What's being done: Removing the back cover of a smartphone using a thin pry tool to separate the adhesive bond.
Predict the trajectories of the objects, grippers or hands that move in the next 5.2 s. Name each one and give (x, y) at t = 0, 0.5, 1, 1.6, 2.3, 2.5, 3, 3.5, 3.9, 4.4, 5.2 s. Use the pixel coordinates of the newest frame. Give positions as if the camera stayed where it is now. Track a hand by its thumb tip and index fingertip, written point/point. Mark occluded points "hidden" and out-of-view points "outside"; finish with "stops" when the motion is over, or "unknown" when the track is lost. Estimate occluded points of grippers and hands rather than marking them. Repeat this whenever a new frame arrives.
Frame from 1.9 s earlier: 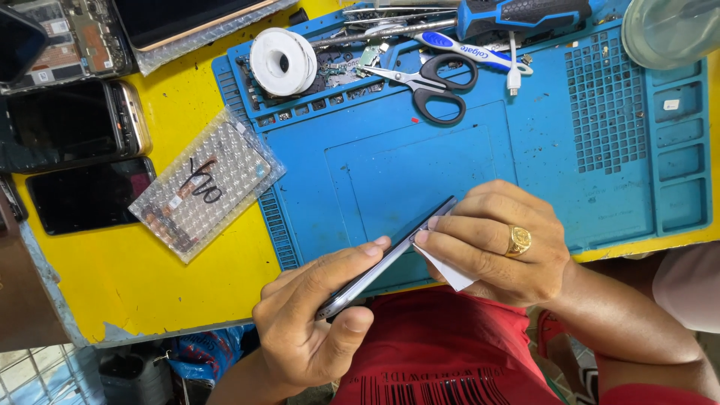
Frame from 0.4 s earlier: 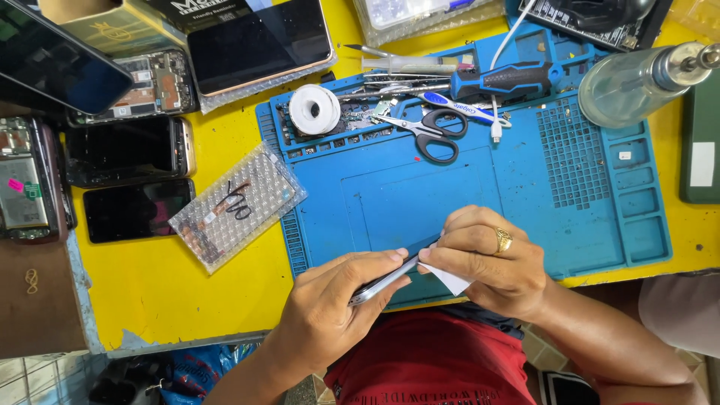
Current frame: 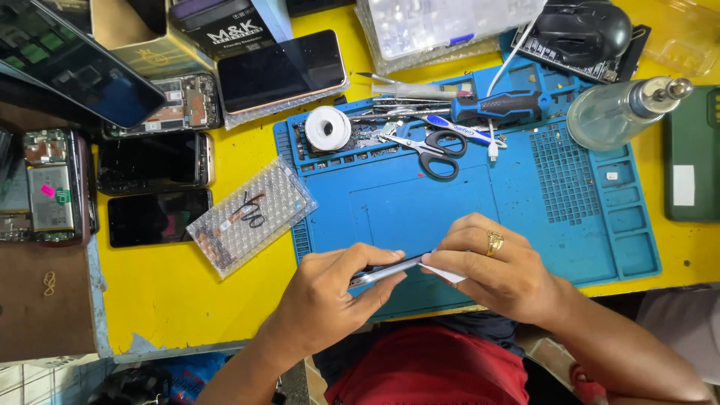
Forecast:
smartphone with black screen and silver-blue back: (388, 270) (392, 275) (397, 281) (399, 279) (397, 269) (399, 272) (394, 274) (400, 272) (405, 269) (381, 251) (374, 227)
thin white plastic pry card: (444, 273) (448, 282) (441, 290) (434, 284) (424, 280) (419, 279) (419, 290) (417, 289) (412, 286) (428, 248) (446, 220)
left hand: (401, 282)/(395, 258) (405, 281)/(398, 264) (410, 287)/(403, 267) (411, 280)/(403, 272) (407, 276)/(398, 267) (414, 278)/(399, 269) (405, 279)/(396, 270) (406, 277)/(399, 271) (400, 273)/(400, 268) (400, 258)/(396, 237) (322, 219)/(423, 201)
right hand: (429, 274)/(427, 257) (430, 276)/(425, 259) (429, 279)/(426, 263) (431, 281)/(424, 262) (424, 270)/(415, 261) (419, 276)/(414, 264) (423, 274)/(409, 270) (422, 275)/(407, 270) (412, 282)/(406, 269) (412, 247)/(405, 251) (424, 224)/(423, 215)

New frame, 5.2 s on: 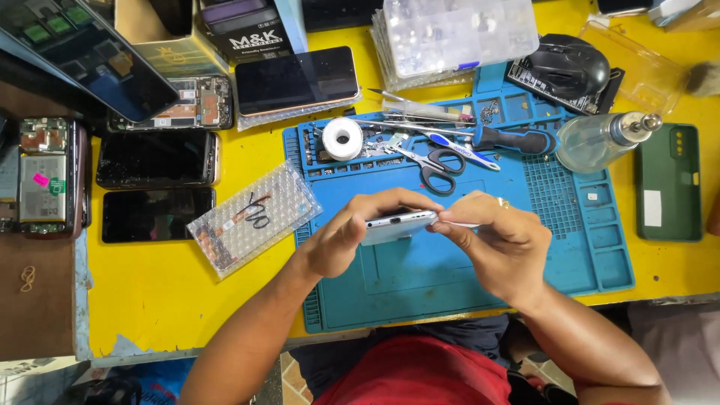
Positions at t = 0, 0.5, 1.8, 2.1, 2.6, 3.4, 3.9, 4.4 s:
smartphone with black screen and silver-blue back: (398, 225) (399, 230) (411, 240) (400, 234) (406, 236) (395, 234) stops
thin white plastic pry card: (459, 224) (462, 230) (446, 252) (453, 231) (450, 240) (459, 219) (461, 224) (491, 235)
left hand: (356, 213)/(439, 205) (379, 214)/(439, 220) (389, 234)/(435, 239) (372, 212)/(434, 234) (386, 220)/(439, 235) (375, 215)/(430, 230) stops
right hand: (438, 227)/(438, 218) (435, 227)/(436, 222) (463, 242)/(437, 232) (458, 236)/(446, 224) (448, 233)/(435, 233) (450, 220)/(445, 219) (442, 227)/(442, 222) (458, 233)/(473, 231)

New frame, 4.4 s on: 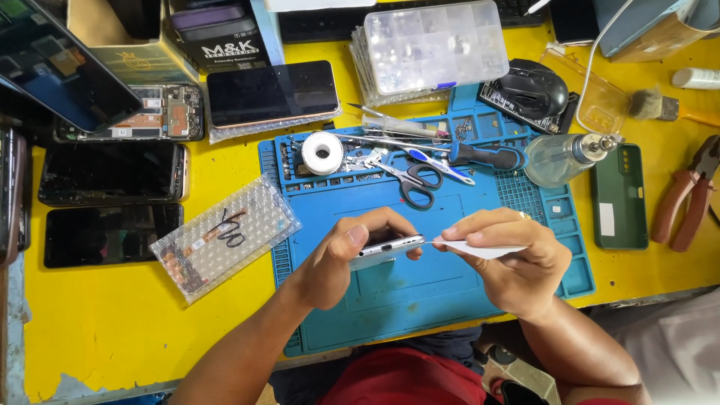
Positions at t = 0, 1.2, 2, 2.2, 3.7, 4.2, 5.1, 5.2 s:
smartphone with black screen and silver-blue back: (386, 250) (407, 256) (403, 249) (401, 244) (376, 239) (384, 236) (352, 275) (352, 276)
thin white plastic pry card: (481, 250) (475, 270) (459, 263) (459, 256) (416, 262) (420, 262) (432, 256) (438, 243)
left hand: (368, 230)/(420, 244) (388, 239)/(435, 254) (384, 230)/(429, 251) (383, 223)/(425, 251) (403, 270)/(401, 256) (405, 245)/(401, 248) (389, 313)/(378, 328) (390, 315)/(379, 329)
right hand: (448, 249)/(464, 246) (452, 251)/(446, 257) (449, 245)/(435, 243) (450, 243)/(436, 234) (410, 256)/(400, 253) (400, 263)/(396, 255) (421, 277)/(432, 248) (431, 255)/(445, 225)

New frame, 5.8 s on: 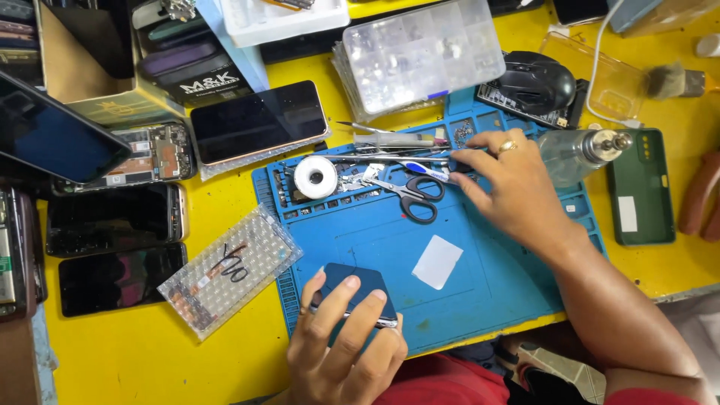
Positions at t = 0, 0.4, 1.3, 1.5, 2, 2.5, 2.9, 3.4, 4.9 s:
smartphone with black screen and silver-blue back: (353, 295) (351, 293) (342, 309) (349, 310) (343, 317) (344, 315) (345, 315) (343, 321) (352, 304)
left hand: (398, 320)/(391, 332) (398, 319)/(390, 334) (392, 345)/(381, 345) (391, 334)/(381, 352) (387, 345)/(379, 361) (385, 341)/(382, 352) (385, 338)/(382, 352) (387, 346)/(382, 359) (389, 333)/(383, 344)
right hand: (454, 177)/(455, 156) (392, 189)/(392, 182) (361, 181)/(371, 182) (366, 178)/(363, 170) (356, 183)/(369, 179) (361, 178)/(367, 177) (355, 184)/(370, 173) (359, 172)/(373, 169) (428, 318)/(405, 293)

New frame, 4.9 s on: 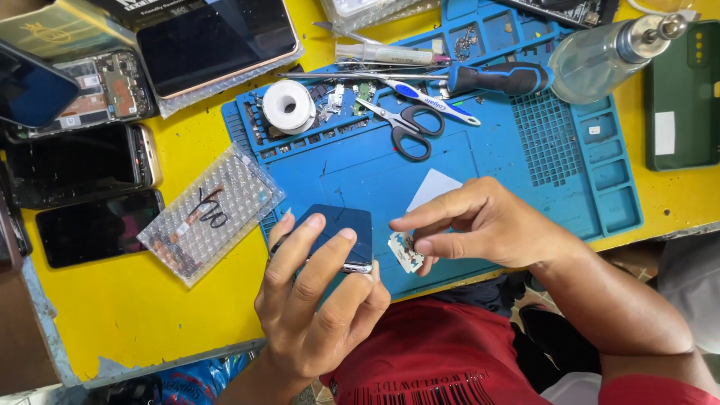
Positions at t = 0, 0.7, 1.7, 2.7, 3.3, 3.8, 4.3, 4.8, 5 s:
smartphone with black screen and silver-blue back: (328, 239) (321, 250) (337, 240) (335, 237) (335, 235) (335, 234) (340, 231) stops
blue and black screwdriver: (462, 79) (462, 79) (462, 79) (477, 36) (470, 47) stops
double-edge razor blade: (405, 251) (409, 165) hidden (352, 128) stops
double-edge razor blade: hidden hidden hidden (457, 83) (457, 83) (439, 114) (422, 145) (419, 151) (428, 157)
left hand: (372, 270)/(365, 281) (366, 289)/(362, 300) (379, 270)/(368, 274) (371, 261)/(370, 273) (373, 256)/(369, 266) (370, 255)/(369, 268) (377, 253)/(370, 264) (383, 254)/(367, 262) (383, 255)/(367, 264)
right hand: (421, 254)/(395, 229) (427, 172)/(393, 157) (463, 125)/(456, 106) (506, 44)/(499, 17) (466, 92)/(459, 89) (465, 84)/(464, 74) (433, 142)/(418, 123) (432, 157)/(415, 116) (438, 151)/(422, 130)

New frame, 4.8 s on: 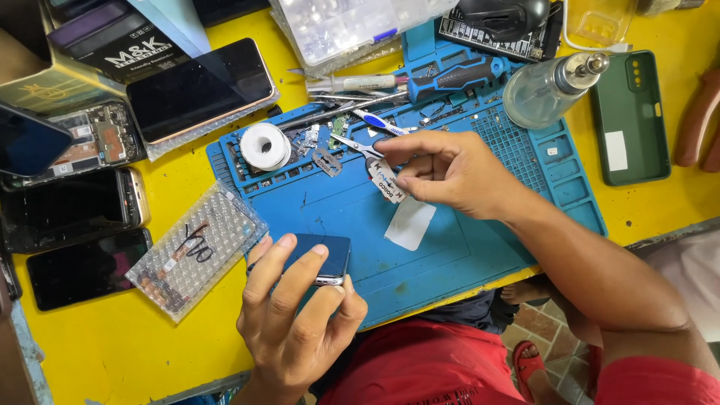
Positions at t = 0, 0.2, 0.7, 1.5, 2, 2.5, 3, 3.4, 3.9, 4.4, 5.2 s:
smartphone with black screen and silver-blue back: (309, 259) (309, 260) (310, 262) (311, 260) (332, 252) (330, 247) (327, 246) (330, 245) (327, 246) (312, 243) (315, 246)
double-edge razor blade: (386, 181) (394, 187) (399, 169) (426, 255) (374, 268) (362, 256) (358, 257) (359, 254) (357, 256) (358, 248) (358, 250)
dull gray razor blade: hidden (388, 172) (395, 157) (398, 138) stops
left hand: (349, 281)/(333, 290) (349, 281)/(333, 292) (349, 284)/(333, 295) (346, 282)/(335, 290) (352, 282)/(337, 294) (351, 278)/(335, 285) (350, 274)/(334, 283) (350, 275)/(335, 284) (349, 276)/(334, 285) (356, 259)/(331, 279) (350, 264)/(331, 281)
right hand: (398, 186)/(380, 150) (403, 180)/(387, 162) (396, 170)/(390, 149) (441, 249)/(412, 242) (388, 269)/(376, 260) (374, 267)/(364, 251) (371, 265)/(361, 249) (372, 264)/(362, 248) (370, 267)/(360, 251) (368, 260)/(363, 244) (366, 260)/(361, 246)

